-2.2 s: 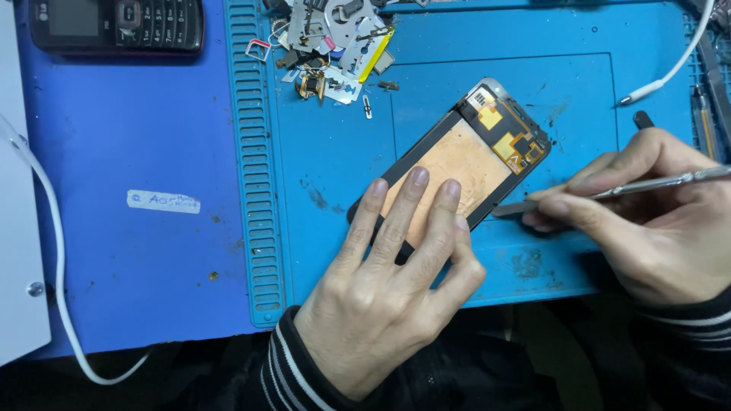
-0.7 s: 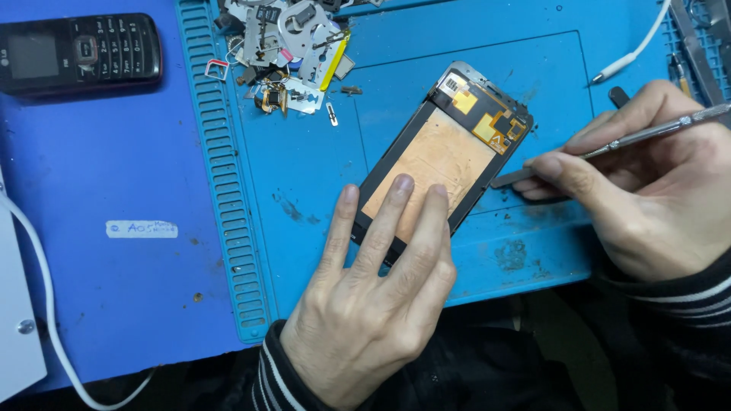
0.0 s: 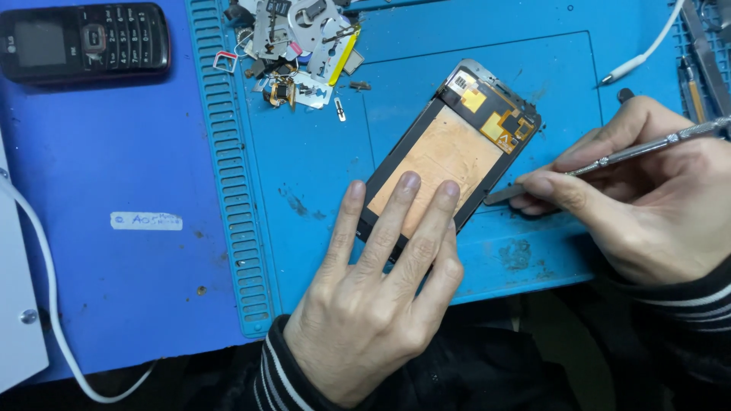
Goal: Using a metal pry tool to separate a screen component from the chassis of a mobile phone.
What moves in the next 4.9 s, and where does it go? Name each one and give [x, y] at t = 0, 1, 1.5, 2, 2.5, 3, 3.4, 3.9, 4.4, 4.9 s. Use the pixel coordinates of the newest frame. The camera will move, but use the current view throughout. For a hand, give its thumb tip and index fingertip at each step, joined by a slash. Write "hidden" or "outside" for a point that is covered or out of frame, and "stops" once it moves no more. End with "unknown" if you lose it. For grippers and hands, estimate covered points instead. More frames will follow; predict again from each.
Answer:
metal pry tool: [624, 156] [632, 153] [635, 152] [623, 162] [614, 167] [615, 163] [627, 151] [627, 156] [623, 165] [610, 185]
right hand: [535, 182]/[576, 162] [551, 172]/[598, 150] [557, 167]/[600, 145] [538, 186]/[582, 170] [528, 194]/[571, 180] [532, 190]/[574, 172] [542, 173]/[591, 153] [540, 178]/[590, 164] [534, 186]/[584, 173] [527, 205]/[561, 192]

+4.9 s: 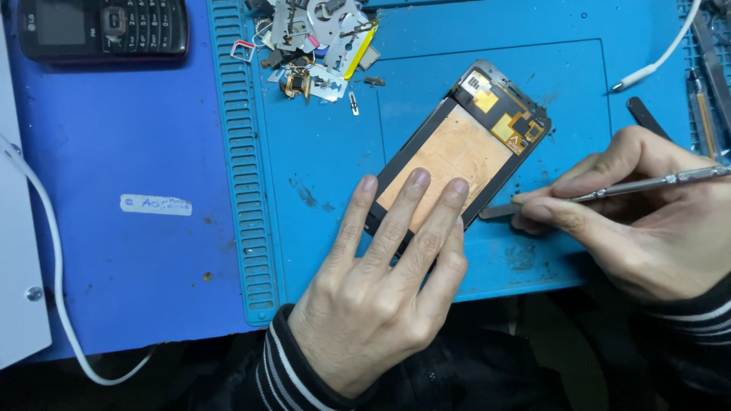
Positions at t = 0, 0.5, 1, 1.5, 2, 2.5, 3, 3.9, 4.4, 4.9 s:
phone screen panel with copper backing: [457, 161] [447, 143] [461, 142] [461, 141] [463, 136] [474, 137] [479, 140] stops
metal pry tool: [626, 188] [672, 156] [654, 130] [653, 137] [644, 149] [660, 142] [666, 133] [651, 142] [655, 136] [655, 147]
left hand: [443, 253]/[453, 233] [439, 245]/[461, 194] [438, 247]/[457, 221] [447, 237]/[448, 231] [448, 233]/[447, 228] [447, 236]/[456, 232] [446, 244]/[460, 234] [442, 252]/[462, 231] stops
right hand: [540, 206]/[576, 194] [584, 158]/[627, 139] [566, 155]/[624, 110] [572, 150]/[608, 123] [563, 169]/[592, 141] [564, 165]/[612, 137] [563, 169]/[601, 146] [555, 179]/[589, 160] [557, 175]/[587, 155] [557, 181]/[594, 162]

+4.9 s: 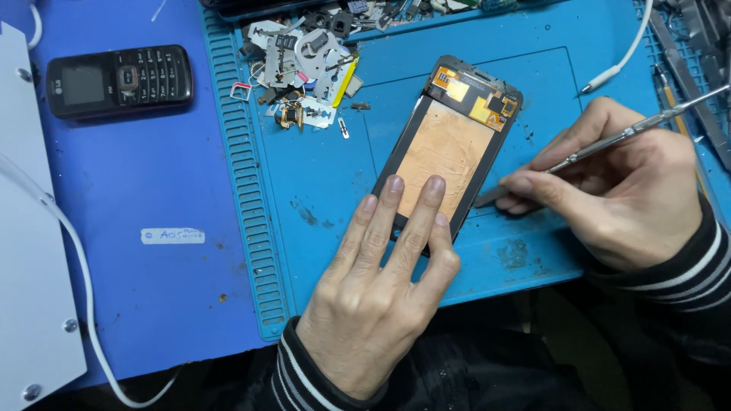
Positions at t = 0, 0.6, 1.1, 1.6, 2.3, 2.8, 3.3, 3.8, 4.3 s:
metal pry tool: [603, 144] [600, 147] [598, 152] [597, 151] [597, 144] [584, 162] [584, 162] [589, 159] [595, 150]
right hand: [523, 184]/[553, 163] [522, 185]/[551, 164] [519, 192]/[546, 173] [517, 192]/[539, 175] [522, 178]/[552, 162] [512, 198]/[533, 181] [510, 198]/[532, 184] [514, 194]/[544, 177] [515, 179]/[547, 166]

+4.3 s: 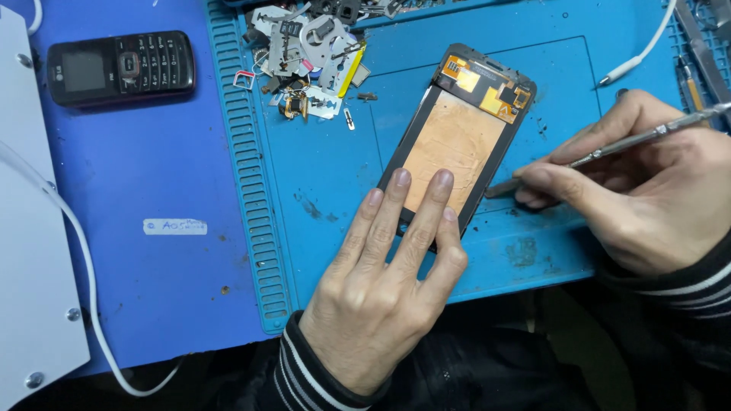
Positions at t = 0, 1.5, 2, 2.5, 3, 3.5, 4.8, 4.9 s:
metal pry tool: [624, 143] [614, 160] [622, 148] [617, 151] [618, 154] [611, 164] [606, 163] [615, 154]
left hand: [433, 249]/[445, 230] [430, 252]/[450, 204] stops
right hand: [533, 172]/[569, 159] [526, 186]/[561, 178] [530, 171]/[570, 155] [529, 179]/[561, 167] [531, 178]/[566, 168] [528, 193]/[563, 183] [525, 196]/[562, 184] [525, 181]/[558, 172]

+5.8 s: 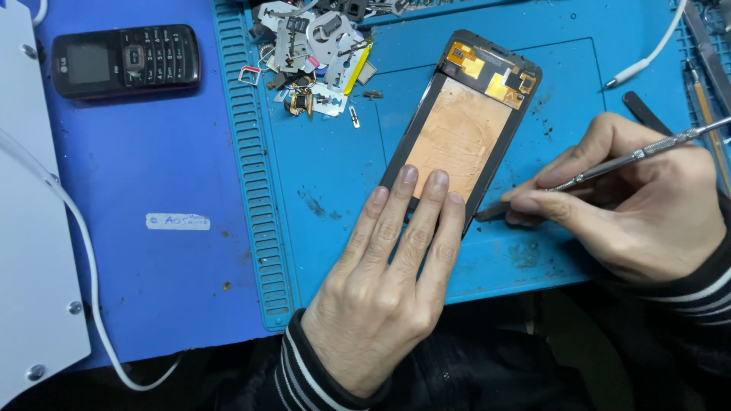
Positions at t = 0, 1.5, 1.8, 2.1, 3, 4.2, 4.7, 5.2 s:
phone screen panel with copper backing: [460, 139] [462, 155] [446, 158] [446, 158] [432, 150] [399, 130] [402, 134] [406, 139]
metal pry tool: [611, 166] [676, 147] [667, 269] [666, 285] [640, 180] [613, 162] [611, 181] [614, 176]
left hand: [431, 253]/[457, 199] [491, 324]/[442, 208] [508, 319]/[472, 250] [503, 318]/[484, 314] [436, 277]/[406, 206] [380, 249]/[396, 197] [385, 249]/[398, 197] [387, 260]/[398, 199]
right hand: [530, 199]/[563, 186] [595, 137]/[608, 140] [578, 281]/[619, 272] [592, 298]/[626, 285] [567, 194]/[577, 171] [555, 173]/[555, 166] [547, 196]/[536, 195] [551, 187]/[548, 188]

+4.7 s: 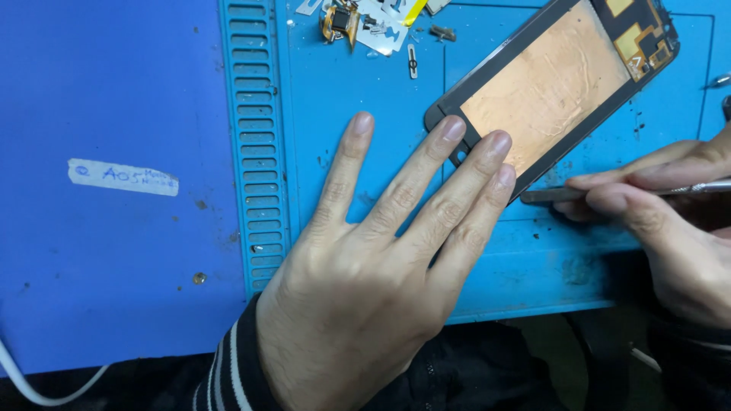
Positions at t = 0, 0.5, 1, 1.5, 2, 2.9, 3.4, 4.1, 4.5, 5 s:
phone screen panel with copper backing: [552, 83] [554, 92] [556, 91] [557, 92] [552, 98] [557, 101] stops
metal pry tool: [694, 188] [707, 184] [713, 174] [710, 177] [701, 184] [701, 183] [707, 181] [699, 188] stops
left hand: [474, 237]/[511, 172] [468, 250]/[508, 174] [459, 255]/[506, 181] [460, 258]/[507, 182] [448, 269]/[505, 184] [453, 269]/[508, 184] [449, 274]/[508, 182] [443, 284]/[506, 184] [455, 275]/[508, 184] [448, 287]/[507, 186]
right hand: [609, 193]/[593, 189] [623, 184]/[614, 184] [618, 170]/[610, 171] [619, 174]/[608, 172] [590, 191]/[640, 173] [599, 193]/[609, 185] [608, 185]/[640, 165] [589, 190]/[639, 172] [606, 186]/[636, 162] [590, 191]/[647, 167]

